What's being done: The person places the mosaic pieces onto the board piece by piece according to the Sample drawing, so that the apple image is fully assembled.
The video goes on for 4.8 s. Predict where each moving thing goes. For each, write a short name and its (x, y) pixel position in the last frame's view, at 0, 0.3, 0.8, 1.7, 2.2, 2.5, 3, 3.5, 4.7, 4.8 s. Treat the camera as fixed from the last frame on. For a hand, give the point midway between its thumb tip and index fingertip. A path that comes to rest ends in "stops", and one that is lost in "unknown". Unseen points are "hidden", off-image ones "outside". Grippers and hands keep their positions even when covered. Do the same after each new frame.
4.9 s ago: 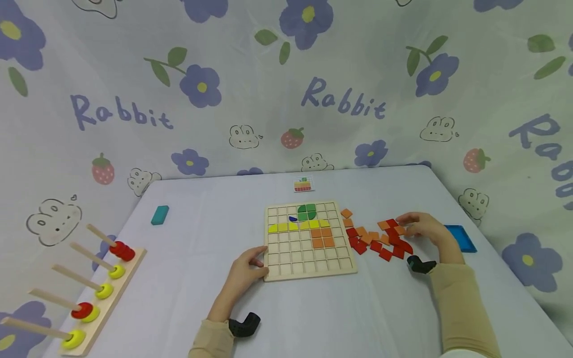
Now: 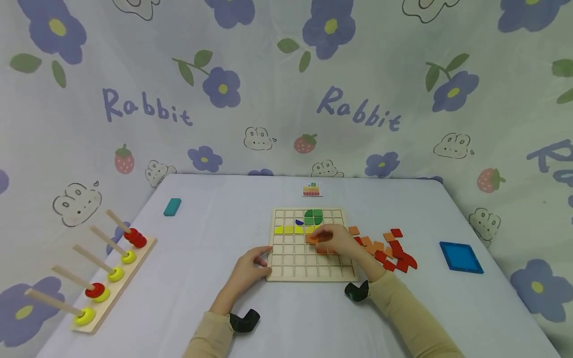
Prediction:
orange square tile: (389, 237) (389, 237) (389, 237) (389, 237) (389, 237) (389, 236) (387, 233) (342, 230) (300, 238) (300, 238)
right hand: (308, 243) (304, 252) (305, 255) (383, 226) (385, 234) (384, 236) (381, 227) (340, 224) (295, 234) (299, 229)

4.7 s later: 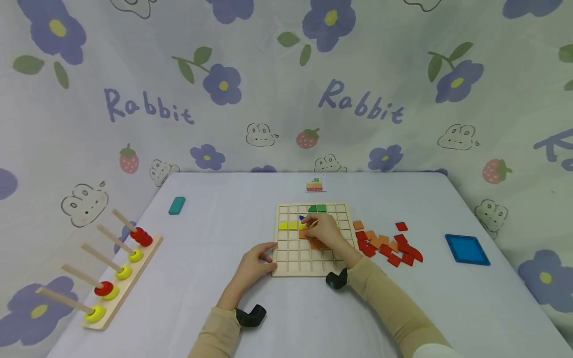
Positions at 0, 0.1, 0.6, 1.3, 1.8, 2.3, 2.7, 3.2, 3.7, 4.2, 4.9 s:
orange square tile: (358, 225) (358, 225) (358, 225) (359, 225) (347, 217) (305, 237) (304, 244) stops
orange square tile: (376, 243) (376, 243) (376, 243) (376, 243) (376, 243) (376, 243) (376, 243) (376, 243) (376, 243) (376, 241) (309, 232)
right hand: (299, 229) (303, 225) (354, 210) (354, 226) (342, 215) (300, 237) (299, 243) (335, 224) (376, 229) (370, 242) (302, 237)

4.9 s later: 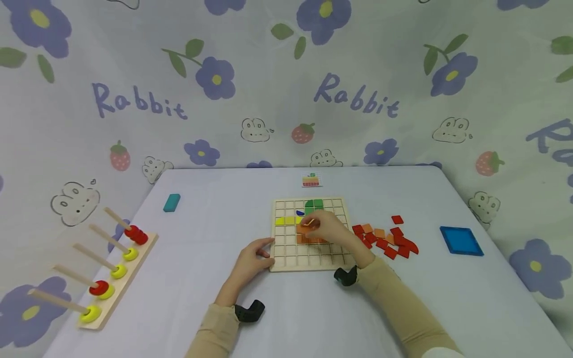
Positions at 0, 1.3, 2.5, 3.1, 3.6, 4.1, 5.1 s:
orange square tile: (305, 228) (291, 230) stops
orange square tile: (380, 233) (380, 233) (380, 233) (381, 232) (328, 225) (292, 232) (292, 239)

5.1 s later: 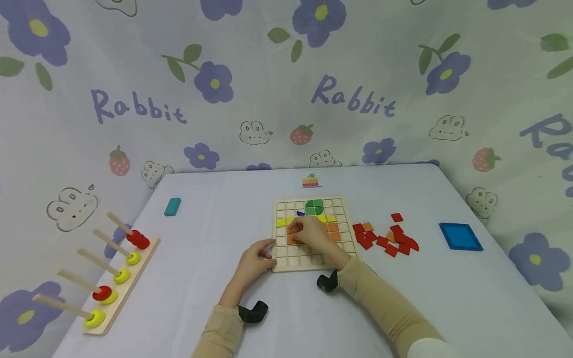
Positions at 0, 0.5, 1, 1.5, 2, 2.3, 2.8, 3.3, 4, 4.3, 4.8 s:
orange square tile: (367, 227) (367, 227) (367, 227) (368, 227) (365, 221) (335, 216) (286, 228) (279, 231) stops
right hand: (287, 234) (351, 210) (366, 219) (362, 225) (362, 215) (333, 211) (282, 222) (274, 228) (297, 215) (327, 209) (381, 221)

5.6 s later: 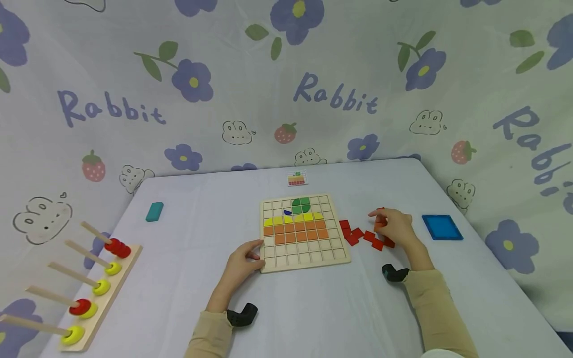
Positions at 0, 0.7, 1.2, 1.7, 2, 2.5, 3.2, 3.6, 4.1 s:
orange square tile: (378, 226) (330, 223) (274, 234) (267, 241) stops
red square tile: (381, 212) (381, 212) (381, 212) (381, 212) (381, 212) (381, 212) (381, 212) (380, 211) (345, 206)
right hand: (370, 223) (326, 214) (267, 229) (261, 238) (264, 230) (334, 198) (381, 205) (381, 207) (339, 205)

